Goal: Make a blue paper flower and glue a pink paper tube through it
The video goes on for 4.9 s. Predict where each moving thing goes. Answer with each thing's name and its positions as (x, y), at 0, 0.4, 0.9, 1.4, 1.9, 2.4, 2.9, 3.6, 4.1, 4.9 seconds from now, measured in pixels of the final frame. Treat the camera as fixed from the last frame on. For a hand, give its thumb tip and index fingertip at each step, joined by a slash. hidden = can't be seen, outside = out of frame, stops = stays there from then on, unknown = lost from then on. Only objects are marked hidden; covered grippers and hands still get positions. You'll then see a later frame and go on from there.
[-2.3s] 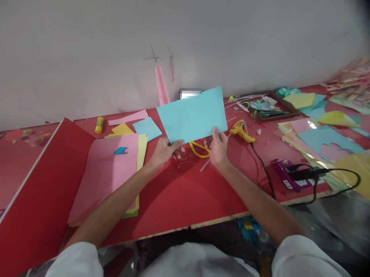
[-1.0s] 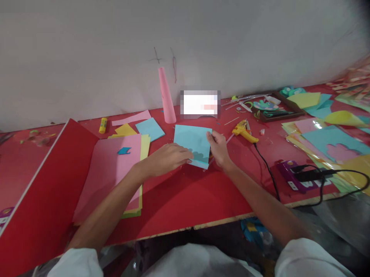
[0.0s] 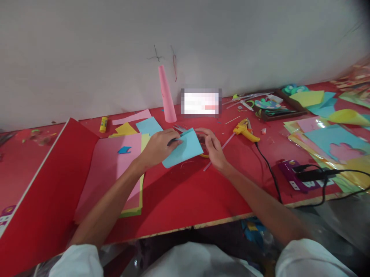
light blue folded paper sheet: (184, 148) (180, 143) (183, 151) (188, 156) (188, 157) (188, 157) (188, 157) (191, 155) (193, 144) (191, 144)
left hand: (181, 141)/(178, 144) (178, 135)/(174, 139) (181, 141)/(177, 143) (185, 147)/(190, 142) (185, 147)/(192, 142) (185, 148)/(190, 144) (185, 148)/(191, 144) (187, 146)/(189, 145) (178, 136)/(176, 135) (176, 136)/(176, 135)
right hand: (207, 135)/(195, 133) (203, 139)/(191, 142) (204, 136)/(196, 133) (194, 140)/(195, 147) (195, 140)/(194, 143) (195, 141)/(194, 145) (196, 142)/(194, 145) (199, 139)/(197, 142) (207, 130)/(204, 129) (204, 132)/(204, 132)

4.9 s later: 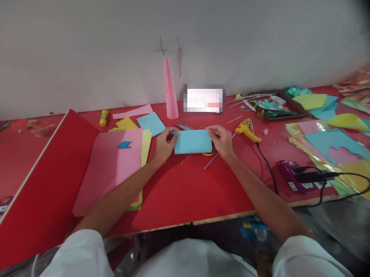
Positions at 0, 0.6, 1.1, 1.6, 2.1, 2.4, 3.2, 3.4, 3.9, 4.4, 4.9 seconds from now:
light blue folded paper sheet: (193, 142) (194, 142) (195, 146) (196, 164) (191, 137) (193, 134) (192, 140) (193, 139) stops
left hand: (178, 133)/(178, 132) (178, 133)/(177, 132) (184, 138)/(186, 136) (191, 149)/(194, 148) (189, 139)/(184, 128) (190, 139)/(185, 138) (190, 141)/(187, 141) (185, 136)/(178, 146) (181, 134)/(181, 139) (178, 132)/(178, 139) (189, 139)/(185, 154)
right hand: (207, 130)/(206, 130) (207, 130)/(206, 133) (205, 134)/(206, 136) (196, 156)/(203, 158) (200, 134)/(204, 143) (203, 131)/(208, 142) (199, 135)/(202, 141) (201, 134)/(206, 141) (201, 134)/(205, 141) stops

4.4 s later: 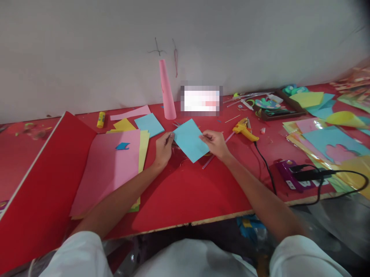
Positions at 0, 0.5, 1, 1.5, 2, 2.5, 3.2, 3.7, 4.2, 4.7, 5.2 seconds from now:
light blue folded paper sheet: (191, 140) (192, 141) (190, 139) (191, 135) (192, 132) (192, 128) (198, 126) stops
left hand: (175, 133)/(176, 140) (186, 139)/(182, 155) (189, 143)/(183, 156) (191, 145)/(185, 152) (190, 143)/(183, 151) (189, 142)/(181, 151) (183, 139)/(183, 142) (184, 139)/(182, 142) (184, 139)/(183, 141) (184, 139)/(183, 141) (180, 137)/(179, 143)

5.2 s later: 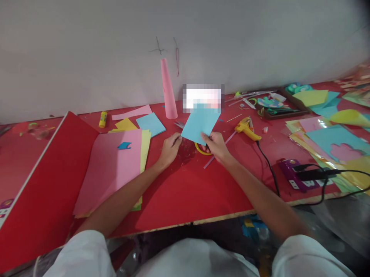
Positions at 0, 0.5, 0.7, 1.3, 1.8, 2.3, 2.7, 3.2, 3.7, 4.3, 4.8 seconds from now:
light blue folded paper sheet: (200, 125) (201, 126) (201, 126) (200, 126) (200, 126) (200, 125) (199, 124) (194, 129) (187, 126) (191, 128) (194, 128)
right hand: (200, 131)/(204, 145) (202, 130)/(208, 140) (201, 130)/(207, 142) (200, 130)/(205, 143) (200, 131)/(205, 144) (199, 132)/(204, 145) (199, 132)/(205, 143) (197, 137)/(206, 145) (197, 135)/(198, 136) (205, 132)/(202, 119) (203, 131)/(204, 132)

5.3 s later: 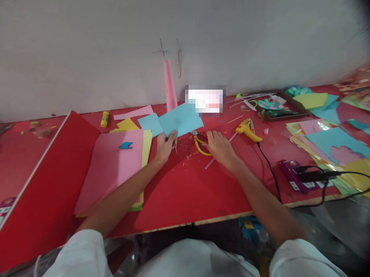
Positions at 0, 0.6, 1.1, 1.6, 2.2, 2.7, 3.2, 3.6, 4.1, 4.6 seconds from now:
light blue folded paper sheet: (180, 120) (151, 78) (144, 76) (176, 95) (178, 99) (178, 102) (177, 103) (175, 102) (180, 109) (179, 108)
scissors with yellow and red handles: (198, 136) (197, 138) (196, 138) (203, 137) (214, 137) hidden hidden (210, 137) (208, 139) (211, 138)
left hand: (177, 130)/(174, 142) (156, 104)/(153, 124) (156, 104)/(156, 119) (179, 121)/(176, 130) (181, 124)/(181, 136) (183, 126)/(182, 138) (181, 125)/(181, 138) (180, 125)/(181, 138) (189, 131)/(188, 141) (189, 130)/(187, 142)
right hand: (205, 142)/(206, 138) (216, 143)/(210, 136) (190, 147)/(198, 152) unknown

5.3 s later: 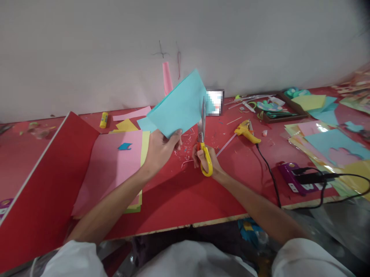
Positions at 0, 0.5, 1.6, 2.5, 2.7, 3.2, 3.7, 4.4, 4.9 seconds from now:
light blue folded paper sheet: (179, 105) (179, 104) (179, 107) (177, 110) (174, 106) (171, 109) (171, 112) (171, 118) (171, 125)
left hand: (182, 130)/(179, 147) (175, 128)/(170, 143) (169, 123)/(161, 133) (167, 123)/(155, 131) (163, 117)/(152, 125) (160, 114)/(147, 126) (159, 114)/(146, 126) (159, 112)/(149, 128) (161, 116)/(147, 129)

